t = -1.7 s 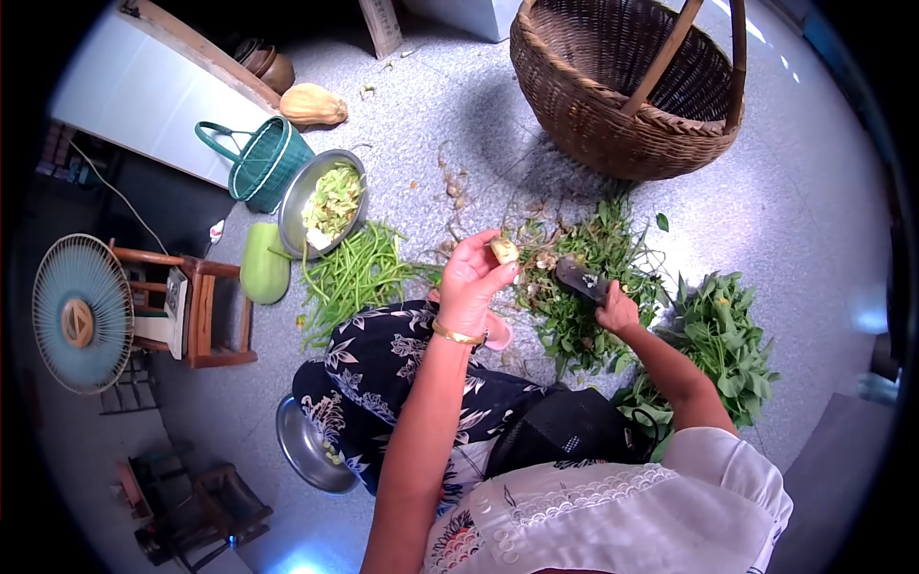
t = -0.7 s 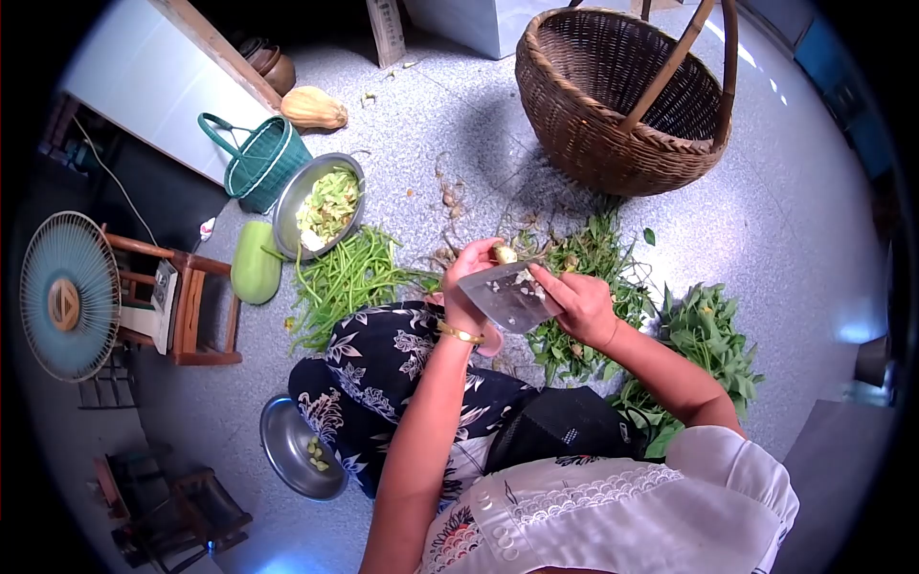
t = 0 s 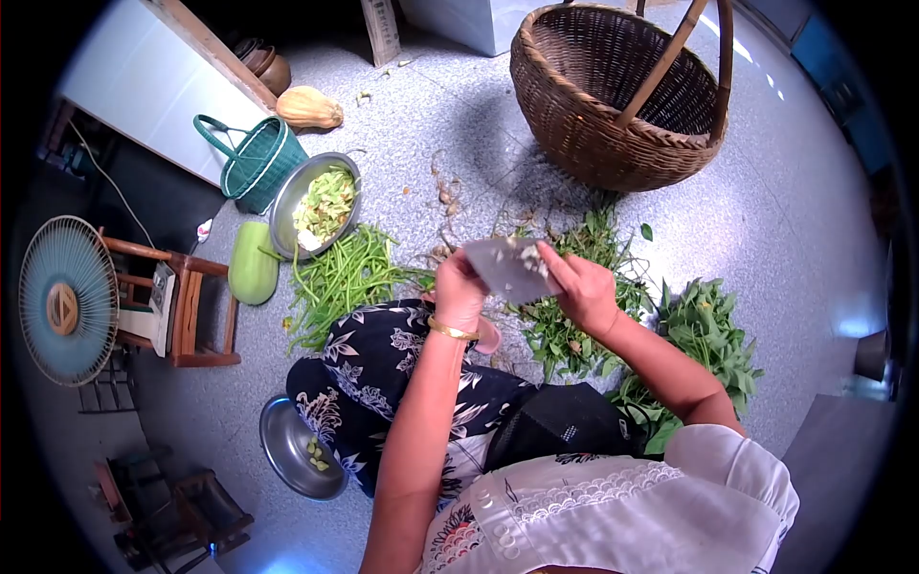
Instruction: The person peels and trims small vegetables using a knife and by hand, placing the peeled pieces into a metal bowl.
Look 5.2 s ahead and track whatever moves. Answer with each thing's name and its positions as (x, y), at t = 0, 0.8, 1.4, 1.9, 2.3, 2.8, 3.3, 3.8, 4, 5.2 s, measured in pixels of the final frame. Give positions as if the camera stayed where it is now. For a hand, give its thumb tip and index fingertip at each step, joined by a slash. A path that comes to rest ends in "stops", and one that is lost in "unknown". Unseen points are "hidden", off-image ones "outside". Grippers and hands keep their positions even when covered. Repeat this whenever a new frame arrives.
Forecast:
steel cleaver: (513, 268) (506, 293) (527, 246) (498, 294) (504, 275) (505, 286) (513, 275) (494, 289) (496, 285) (512, 254)
left hand: (491, 256)/(502, 248) (492, 254)/(503, 247) (517, 271)/(515, 250) (488, 249)/(514, 244) (496, 259)/(497, 246) (498, 262)/(501, 245) (489, 249)/(499, 236) (471, 243)/(493, 240) (469, 246)/(490, 241) (495, 267)/(494, 246)
right hand: (553, 276)/(543, 244) (552, 290)/(537, 263) (565, 266)/(559, 236) (545, 291)/(532, 263) (550, 281)/(538, 252) (548, 288)/(536, 259) (554, 286)/(542, 254) (535, 290)/(523, 259) (538, 285)/(526, 255) (554, 273)/(546, 241)

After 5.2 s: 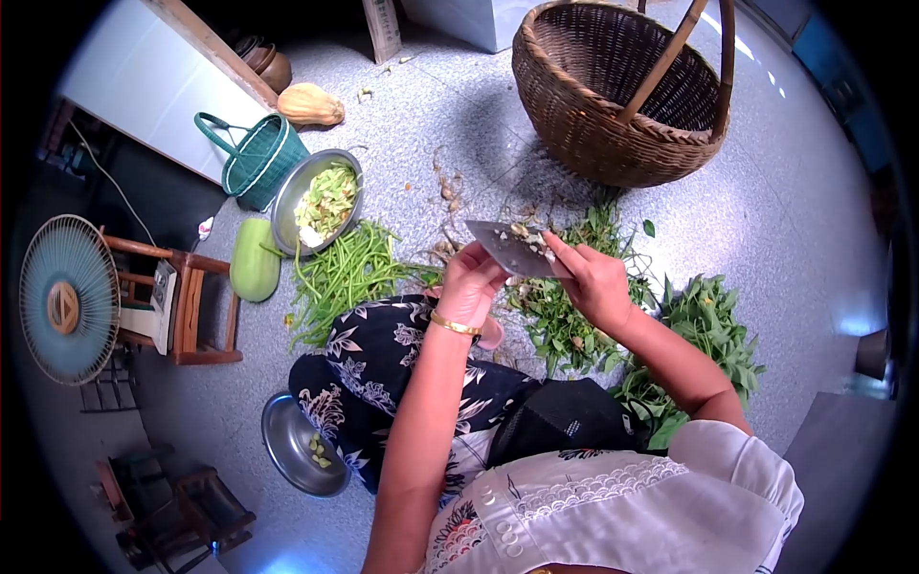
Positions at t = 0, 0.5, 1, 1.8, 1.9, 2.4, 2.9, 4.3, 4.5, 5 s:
steel cleaver: (515, 248) (513, 269) (504, 281) (511, 280) (507, 280) (496, 281) (508, 248) (493, 285) (495, 284) (504, 282)
left hand: (499, 261)/(497, 240) (485, 248)/(503, 239) (489, 247)/(501, 235) (484, 238)/(493, 219) (481, 238)/(496, 221) (480, 239)/(499, 236) (499, 254)/(488, 235) (481, 237)/(501, 231) (474, 234)/(496, 234) (486, 233)/(509, 221)
right hand: (558, 268)/(549, 235) (555, 277)/(545, 245) (552, 285)/(539, 255) (550, 282)/(540, 252) (546, 283)/(537, 253) (541, 282)/(529, 254) (549, 266)/(543, 236) (540, 284)/(528, 255) (539, 280)/(528, 251) (547, 283)/(536, 253)

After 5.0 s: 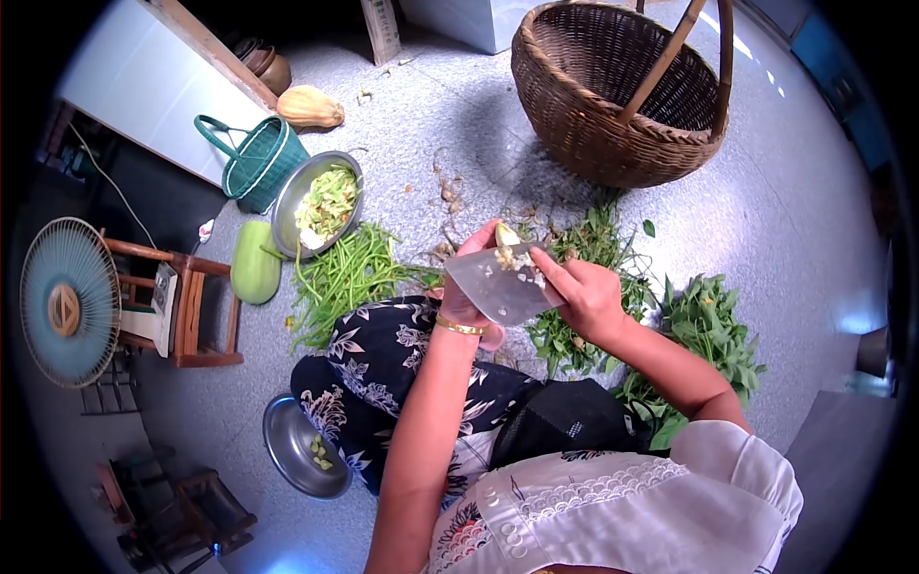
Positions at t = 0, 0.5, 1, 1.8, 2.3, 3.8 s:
steel cleaver: (505, 283) (499, 286) (517, 248) (510, 255) (504, 273) (501, 264)
left hand: (487, 234)/(510, 222) (493, 234)/(513, 234) (504, 263)/(501, 239) (503, 255)/(497, 235) (506, 256)/(501, 234) (483, 243)/(493, 228)
right hand: (548, 283)/(537, 254) (544, 283)/(532, 253) (557, 270)/(548, 236) (552, 277)/(543, 243) (550, 280)/(540, 246) (544, 271)/(534, 237)

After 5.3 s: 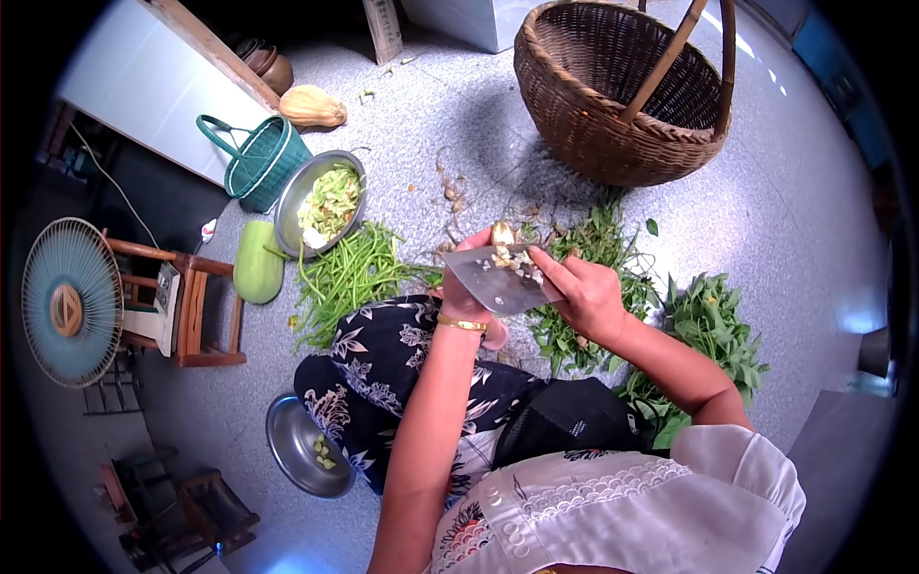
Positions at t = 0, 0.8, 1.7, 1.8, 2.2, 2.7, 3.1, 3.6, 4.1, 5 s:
steel cleaver: (503, 278) (508, 275) (522, 235) (513, 259) (505, 264) (501, 276) (507, 265) (510, 255) (506, 271) (574, 258)
pale peeled garlic piece: (501, 234) (502, 231) (498, 249) (498, 248) (499, 242) (501, 235) (499, 231) (500, 232) (502, 233) (246, 367)
left hand: (476, 234)/(505, 230) (482, 235)/(507, 223) (494, 252)/(498, 230) (483, 250)/(490, 228) (480, 244)/(493, 232) (478, 243)/(495, 234) (488, 247)/(490, 233) (484, 251)/(494, 234) (505, 252)/(491, 234) (241, 367)/(235, 362)
right hand: (548, 285)/(537, 250) (552, 281)/(543, 249) (560, 259)/(557, 225) (556, 271)/(547, 237) (551, 270)/(540, 238) (551, 277)/(538, 246) (555, 274)/(544, 242) (559, 267)/(547, 233) (551, 278)/(541, 245) (598, 277)/(593, 257)

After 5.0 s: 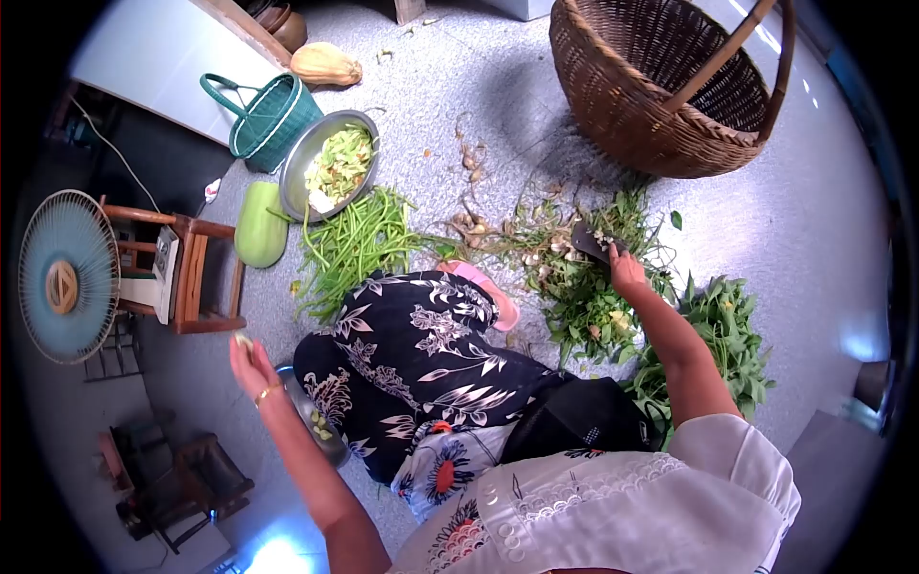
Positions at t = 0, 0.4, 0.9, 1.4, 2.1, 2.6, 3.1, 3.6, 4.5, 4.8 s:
steel cleaver: (595, 243) (600, 241) (599, 243) (599, 243) (599, 243) (598, 241) (592, 239) (543, 250) (552, 234) (576, 227)
small garlic bulb with dry stem: hidden hidden hidden (490, 203) (487, 194) (460, 191) (487, 180) (533, 198) (546, 204) (553, 217)
small brown garlic bulb: hidden hidden hidden (498, 201) (526, 204) (512, 237) hidden hidden hidden hidden
left hand: (237, 342)/(231, 336) (302, 389)/(312, 385) (305, 394)/(307, 390) (260, 233)/(259, 222) (477, 184)/(491, 188) (445, 183)/(451, 186) (474, 181)/(473, 180) (512, 197)/(524, 191) (527, 214)/(526, 196) (534, 210)/(539, 198)
right hand: (618, 266)/(615, 244) (570, 250)/(565, 247) (478, 235)/(476, 234) (508, 195)/(505, 197) (540, 192)/(533, 194) (608, 263)/(610, 254) (603, 271)/(620, 253) (573, 254)/(572, 225) (581, 256)/(583, 221) (589, 256)/(586, 240)

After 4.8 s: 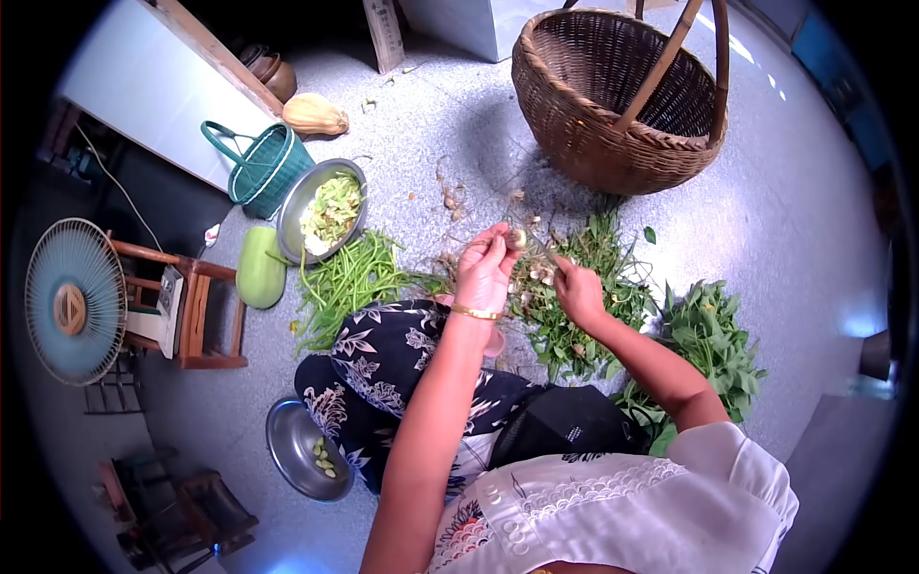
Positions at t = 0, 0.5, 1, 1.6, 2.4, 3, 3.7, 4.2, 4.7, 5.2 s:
steel cleaver: (544, 250) (560, 236) (541, 292) (525, 264) (558, 240) (495, 285) (488, 286) (488, 283) (527, 198) (530, 188)
small garlic bulb with dry stem: (515, 240) (516, 257) (508, 259) (508, 251) (508, 239) (498, 244) (496, 245) (502, 252) (507, 259) (511, 266)
left hand: (498, 235)/(502, 224) (520, 255)/(517, 248) (510, 246)/(507, 249) (520, 259)/(517, 247) (500, 240)/(513, 232) (480, 238)/(496, 245) (479, 240)/(499, 248) (474, 247)/(490, 242) (491, 243)/(504, 251) (501, 245)/(510, 258)
right hand: (558, 274)/(554, 260) (577, 274)/(570, 252) (563, 295)/(552, 266) (558, 284)/(549, 254) (574, 276)/(567, 260) (538, 282)/(528, 254) (534, 279)/(520, 253) (532, 278)/(520, 253) (529, 261)/(530, 219) (536, 247)/(539, 206)

